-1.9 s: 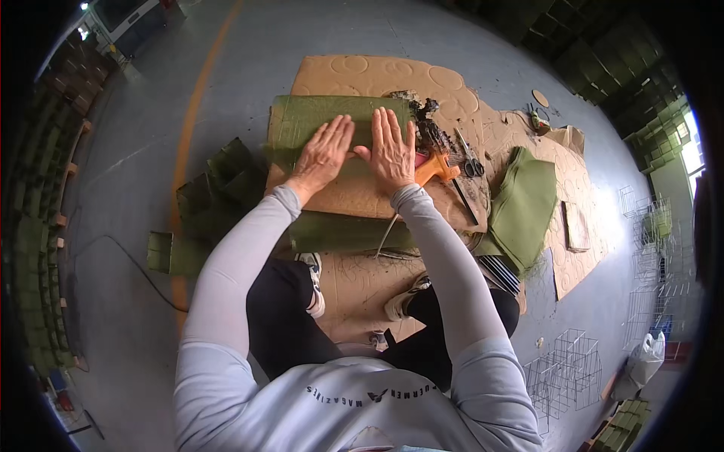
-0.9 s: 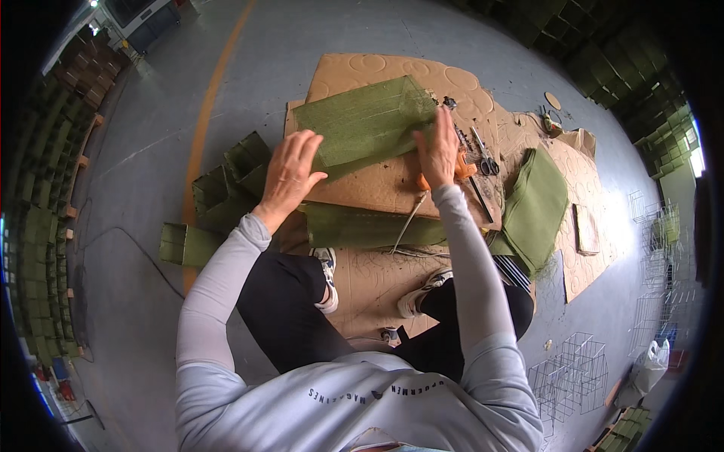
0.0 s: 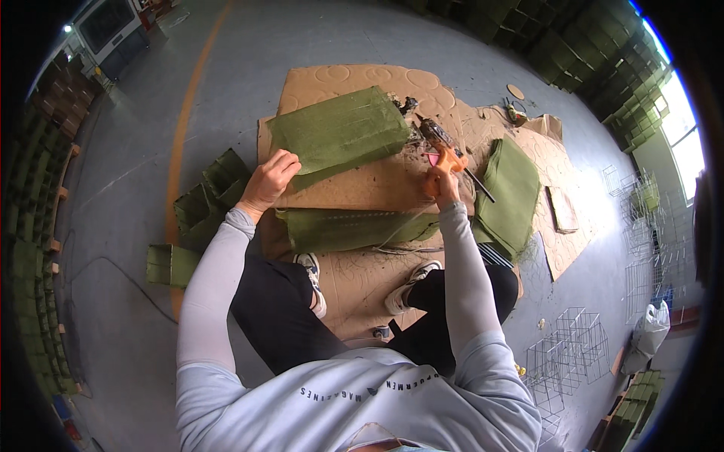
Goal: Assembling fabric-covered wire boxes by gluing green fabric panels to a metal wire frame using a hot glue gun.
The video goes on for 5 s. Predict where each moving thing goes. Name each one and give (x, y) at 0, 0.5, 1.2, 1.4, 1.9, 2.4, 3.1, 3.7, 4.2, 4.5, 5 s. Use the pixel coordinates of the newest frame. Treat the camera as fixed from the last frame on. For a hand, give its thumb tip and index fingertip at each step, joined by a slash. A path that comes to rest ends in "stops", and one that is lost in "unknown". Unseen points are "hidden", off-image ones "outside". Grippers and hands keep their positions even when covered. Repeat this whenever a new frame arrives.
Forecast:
orange hot glue gun: (445, 155) (455, 188) (375, 213) (370, 208) (367, 204) (372, 202) (381, 197) (391, 194) (388, 196) (385, 197) (375, 201)
left hand: (289, 171)/(297, 164) (308, 165)/(317, 158) (309, 149)/(309, 144) (308, 149)/(309, 144) (309, 150)/(310, 145) (309, 150)/(310, 145) (309, 147)/(309, 143) stops
right hand: (429, 169)/(429, 169) (438, 203)/(443, 183) (360, 234)/(355, 219) (356, 230)/(352, 215) (353, 226)/(350, 213) (359, 221)/(357, 209) (369, 215)/(367, 203) (381, 209)/(379, 198) (381, 207)/(379, 198) (377, 210)/(375, 201) (370, 217)/(367, 206)

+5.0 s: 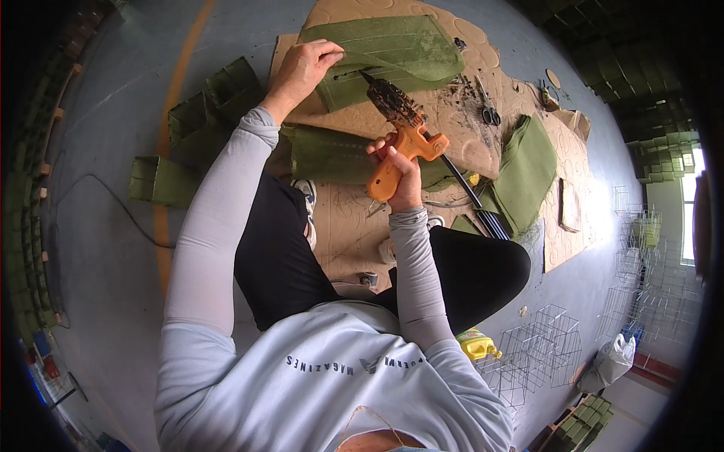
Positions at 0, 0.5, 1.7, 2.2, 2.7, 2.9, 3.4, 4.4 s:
green fabric-covered wire box: (380, 54) (379, 55) (380, 55) (384, 50) (389, 50) (394, 50) (380, 47) (366, 54)
orange hot glue gun: (407, 131) (400, 132) (393, 135) (477, 145) (471, 97) (471, 96) (441, 93) (456, 96)
left hand: (340, 55)/(337, 49) (340, 56)/(338, 50) (338, 56)/(336, 50) (336, 66)/(336, 62) (330, 80)/(334, 74) (329, 79)/(333, 73) (326, 78)/(330, 74) (287, 76)/(294, 80)
right hand: (390, 150)/(388, 137) (383, 152)/(381, 139) (377, 158)/(373, 142) (456, 146)/(457, 136) (456, 94)/(451, 90) (452, 93)/(447, 89) (438, 96)/(445, 106) (322, 109)/(322, 87)

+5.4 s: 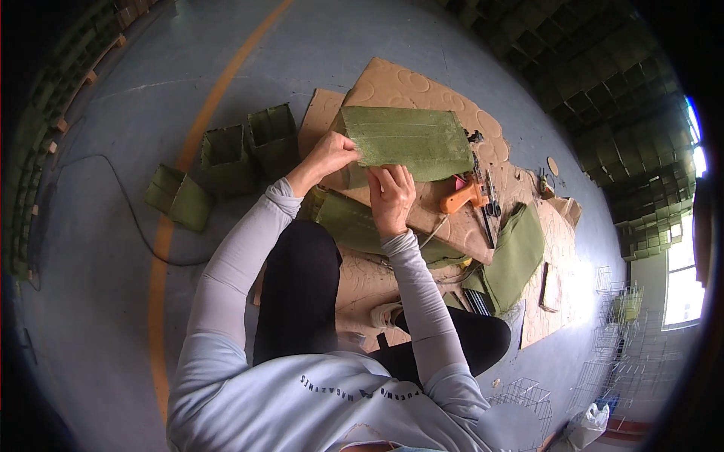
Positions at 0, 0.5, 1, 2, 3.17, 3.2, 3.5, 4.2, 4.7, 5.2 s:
green fabric-covered wire box: (404, 142) (403, 143) (402, 146) (401, 151) (392, 149) (391, 148) (389, 149) (383, 151) stops
left hand: (364, 151)/(358, 161) (361, 154)/(358, 159) (357, 157)/(358, 162) (349, 146)/(345, 160) (359, 176)/(360, 181) (362, 174)/(362, 180) (359, 169)/(358, 176) (351, 165)/(351, 178) (352, 168)/(351, 180) (354, 169)/(355, 176)
right hand: (368, 173)/(373, 170) (367, 175)/(370, 172) (364, 177)/(367, 176) (352, 179)/(357, 182) (453, 170)/(445, 172) (453, 170)/(445, 173) (448, 170)/(448, 183) (447, 169)/(457, 158) unknown

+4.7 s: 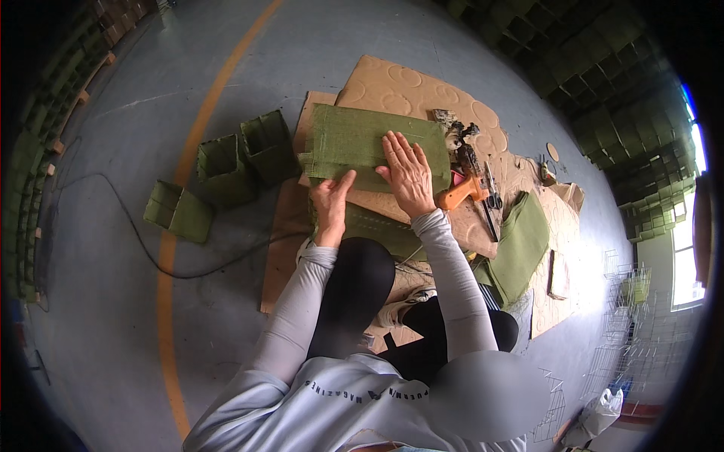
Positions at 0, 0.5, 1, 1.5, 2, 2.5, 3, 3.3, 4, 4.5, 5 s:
left hand: (348, 170)/(348, 183) (350, 171)/(352, 178) (337, 169)/(336, 191) (331, 166)/(331, 182) (327, 166)/(328, 173) (339, 165)/(337, 168) (355, 164)/(357, 173) (357, 167)/(357, 170) (339, 173)/(339, 178) (371, 132)/(360, 112) (366, 173)/(363, 124)

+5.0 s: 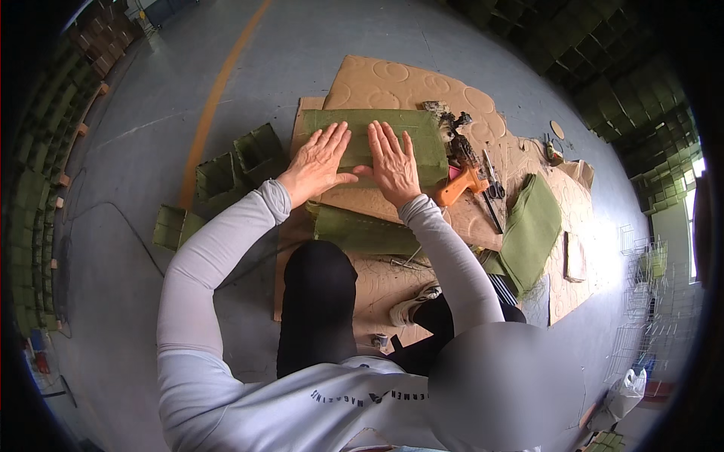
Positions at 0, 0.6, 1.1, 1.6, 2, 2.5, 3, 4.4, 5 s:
left hand: (355, 179)/(347, 130) (364, 174)/(360, 128) (396, 170)/(383, 124) (380, 172)/(365, 127) (385, 177)/(375, 133) (391, 165)/(374, 121) (370, 165)/(353, 121) (315, 186)/(302, 174) (308, 152)/(304, 152)
right hand: (354, 169)/(372, 125) (363, 182)/(381, 138) (398, 157)/(417, 129) (399, 154)/(421, 130) (388, 161)/(405, 132) (392, 163)/(408, 129) (400, 183)/(418, 142) (422, 159)/(419, 164) (424, 160)/(421, 166)

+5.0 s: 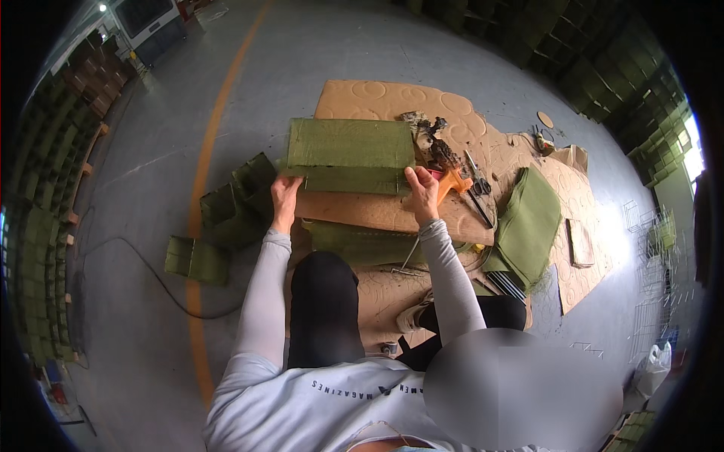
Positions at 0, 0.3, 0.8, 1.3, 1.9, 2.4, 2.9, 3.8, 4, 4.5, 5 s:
green fabric-covered wire box: (348, 155) (344, 151) (328, 149) (349, 157) (342, 163) (355, 158) (361, 146) (372, 213) (373, 227) (366, 234) (365, 232)
orange hot glue gun: (449, 174) (449, 174) (449, 174) (449, 174) (441, 174) (460, 174) (510, 152) (437, 314) (415, 325) (406, 331) (402, 324)
left hand: (294, 175)/(292, 175) (290, 146)/(290, 155) (328, 136)/(316, 135) (369, 169)/(356, 162) (299, 115)/(293, 114) (319, 110)/(317, 101) (321, 95)/(320, 94) (332, 195)/(326, 195) (321, 216)/(316, 214) (311, 230)/(305, 226) (311, 229)/(304, 225)
right hand: (401, 167)/(400, 173) (411, 165)/(405, 169) (380, 196)/(377, 203) (369, 206)/(385, 203) (423, 182)/(440, 196) (447, 184)/(448, 184) (494, 171)/(495, 157) (420, 338)/(420, 319) (402, 353)/(406, 334) (392, 356)/(400, 339) (387, 353)/(388, 328)

